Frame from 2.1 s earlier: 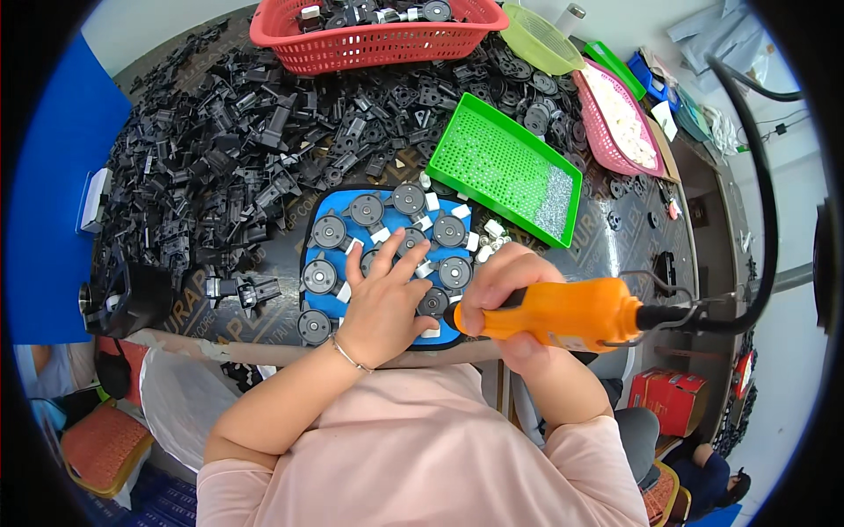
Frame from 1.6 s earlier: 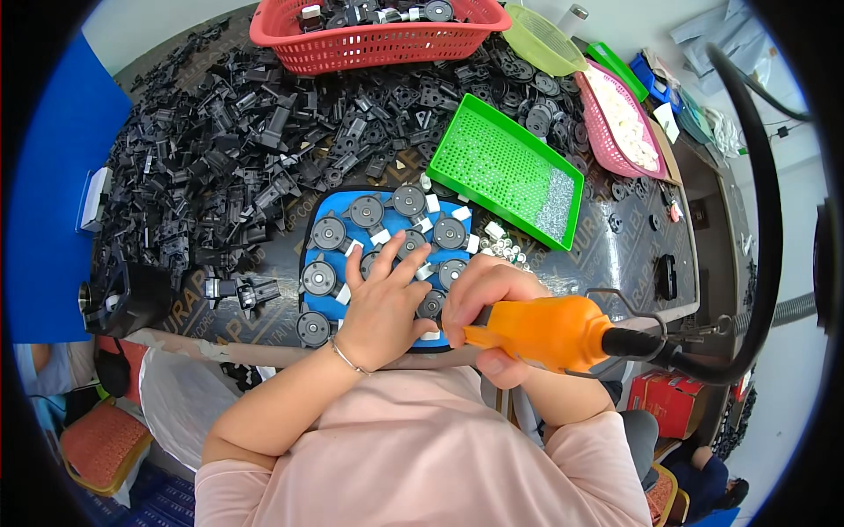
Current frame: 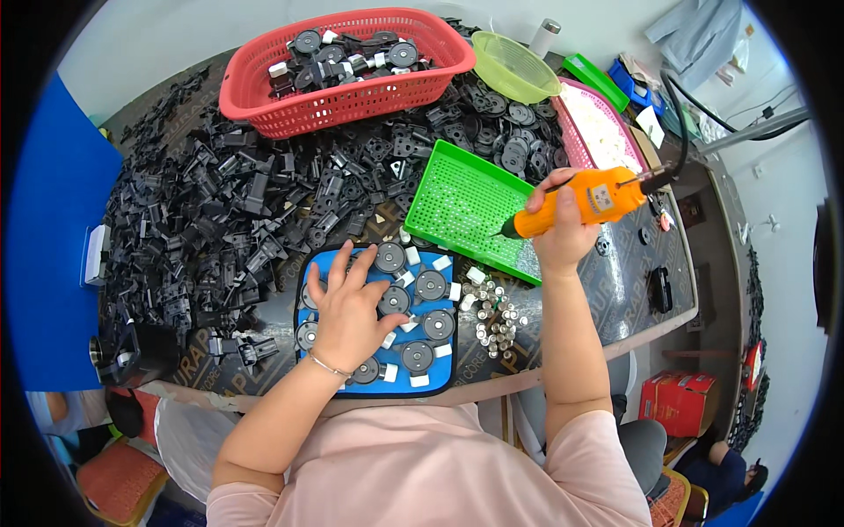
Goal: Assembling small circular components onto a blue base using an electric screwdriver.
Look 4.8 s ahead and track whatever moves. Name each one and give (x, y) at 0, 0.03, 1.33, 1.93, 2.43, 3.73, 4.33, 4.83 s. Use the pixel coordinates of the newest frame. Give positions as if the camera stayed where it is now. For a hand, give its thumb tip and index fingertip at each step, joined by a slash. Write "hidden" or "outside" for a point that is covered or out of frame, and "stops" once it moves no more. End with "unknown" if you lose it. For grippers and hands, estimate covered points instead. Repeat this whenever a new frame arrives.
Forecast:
orange electric screwdriver: (583, 202) (588, 203) (541, 271) (532, 287) hidden (587, 228) (571, 191) (572, 190)
left hand: (401, 324)/(385, 292) (402, 324)/(386, 292) (398, 309)/(396, 295) (389, 308)/(386, 307) (392, 307)/(386, 309) (400, 322)/(385, 298) stops
right hand: (569, 191)/(563, 179) (577, 192)/(571, 179) (531, 296)/(490, 243) (516, 317)/(478, 253) unknown

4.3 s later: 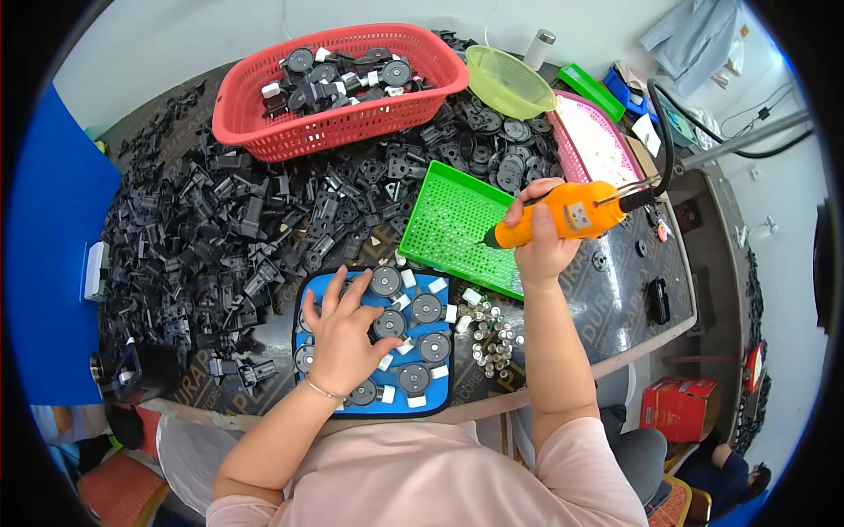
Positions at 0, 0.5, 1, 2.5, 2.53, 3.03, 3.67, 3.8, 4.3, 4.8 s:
orange electric screwdriver: (564, 215) (566, 213) (494, 329) (555, 208) (555, 208) (571, 214) (452, 312) (449, 303) (590, 248) (564, 218)
right hand: (538, 205)/(536, 192) (545, 203)/(542, 189) (447, 363)/(435, 309) (527, 199)/(527, 184) (530, 199)/(526, 184) (565, 202)/(551, 185) (391, 349)/(386, 303) (391, 343)/(386, 300) (579, 257)/(551, 218) (537, 213)/(539, 196)

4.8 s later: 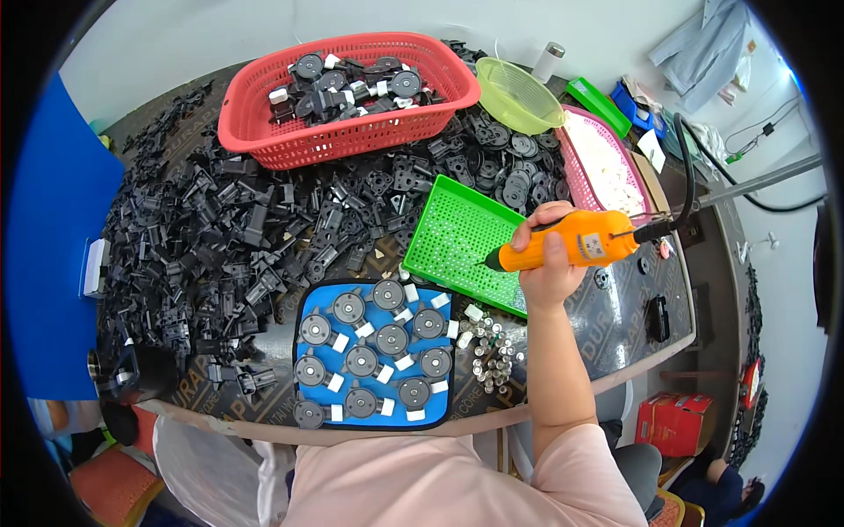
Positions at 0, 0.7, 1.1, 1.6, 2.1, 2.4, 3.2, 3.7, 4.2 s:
orange electric screwdriver: (572, 241) (569, 242) (480, 380) (424, 360) (418, 355) (574, 255) (551, 231) (456, 370) (422, 384)
left hand: (261, 506)/(263, 502) (268, 493)/(269, 491) (350, 408)/(328, 370) (378, 378)/(360, 350) (377, 376)/(360, 351) (380, 380)/(367, 354) (382, 382)/(371, 352) (383, 377)/(374, 348) (384, 371)/(373, 349)
right hand: (546, 235)/(548, 217) (556, 235)/(550, 216) (483, 407)/(448, 352) (369, 397)/(368, 343) (383, 405)/(367, 344) (561, 247)/(552, 218) (533, 222)/(529, 207) (407, 410)/(395, 348) (357, 413)/(353, 368)

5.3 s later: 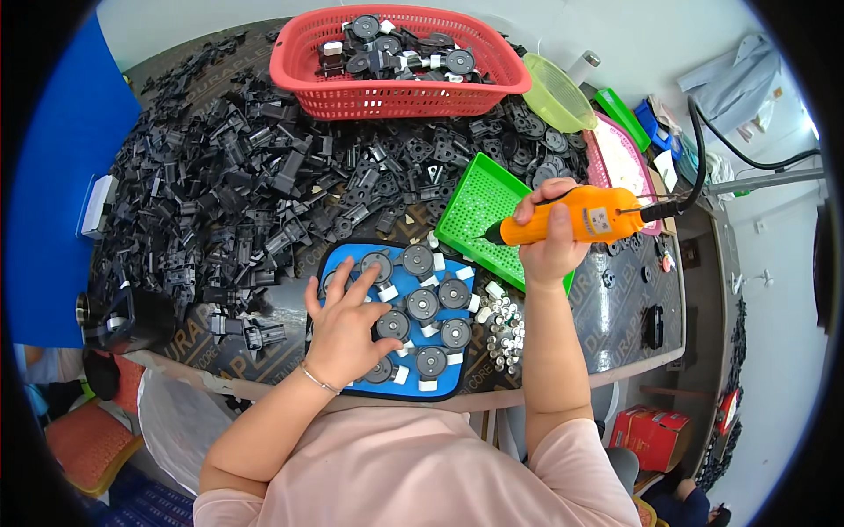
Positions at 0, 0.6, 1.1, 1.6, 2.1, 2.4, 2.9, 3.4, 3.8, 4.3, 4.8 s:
orange electric screwdriver: (575, 217) (573, 311) (498, 353) (574, 317) (589, 219) (584, 216) (596, 232) (460, 220) (462, 210) (533, 241) (546, 273)
left hand: (393, 350)/(386, 318) (394, 347)/(389, 317) (395, 347)/(389, 315) (394, 348)/(389, 317) (391, 340)/(379, 301) (372, 302)/(359, 257) (378, 292)/(370, 256) (381, 291)/(373, 257) (381, 292)/(373, 257) (389, 279)/(389, 263) (383, 283)/(377, 274)
right hand: (555, 208)/(554, 190) (576, 341)/(534, 287) (434, 383)/(426, 334) (579, 355)/(534, 297) (573, 204)/(569, 188) (566, 204)/(562, 188) (601, 230)/(574, 197) (390, 234)/(400, 208) (402, 225)/(407, 200) (509, 256)/(472, 213) (546, 299)/(493, 234)

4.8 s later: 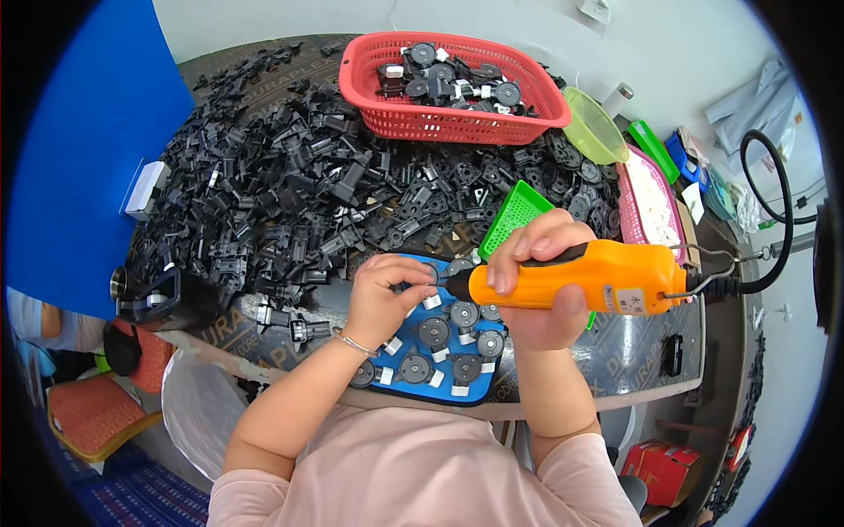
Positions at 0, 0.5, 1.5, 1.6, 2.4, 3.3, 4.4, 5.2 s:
orange electric screwdriver: (580, 278) (567, 274) (537, 238) (547, 242) (618, 241) (597, 268) (617, 245) (635, 260)
round black component with white tab: (425, 278) (422, 277) (433, 285) (436, 286) (445, 297) stops
left hand: (429, 292)/(424, 283) (439, 299)/(429, 276) (434, 303)/(427, 271) (438, 306)/(432, 272) (443, 317)/(446, 285) stops
right hand: (580, 297)/(539, 246) (556, 286)/(523, 241) (495, 244)/(487, 224) (515, 248)/(504, 226) (598, 224)/(599, 211) (578, 275)/(564, 243) (600, 234)/(595, 221) (629, 259)/(612, 234)

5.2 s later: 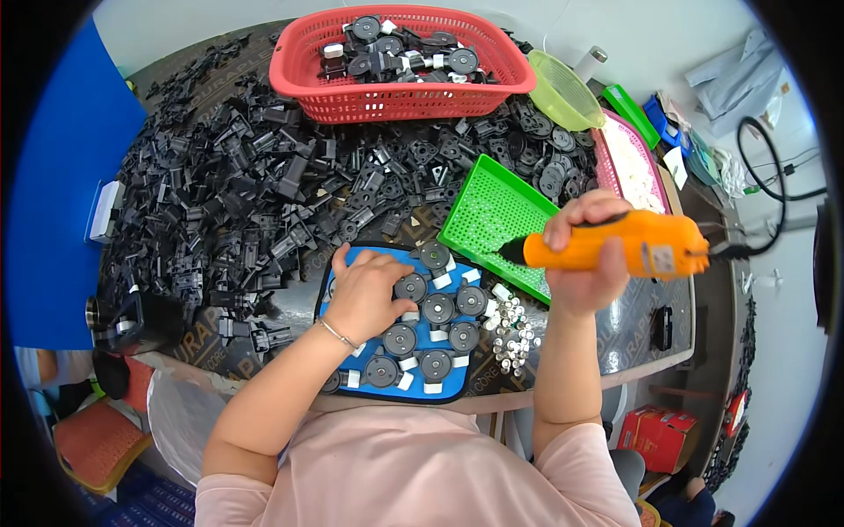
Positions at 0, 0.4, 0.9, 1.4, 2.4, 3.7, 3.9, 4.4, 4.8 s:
orange electric screwdriver: (617, 245) (505, 285) (508, 271) (588, 219) (467, 281) (423, 278) (412, 280) (484, 277) (601, 224)
round black component with white tab: hidden hidden hidden hidden (349, 288) (353, 286) (353, 289) (352, 288) (382, 308)
right hand: (610, 245)/(589, 214) (434, 313)/(440, 271) (468, 306)/(454, 265) (563, 207)/(561, 193) (422, 305)/(413, 251) (351, 308)/(353, 276) (344, 311)/(349, 276) (448, 322)/(424, 261) (585, 210)/(579, 195)

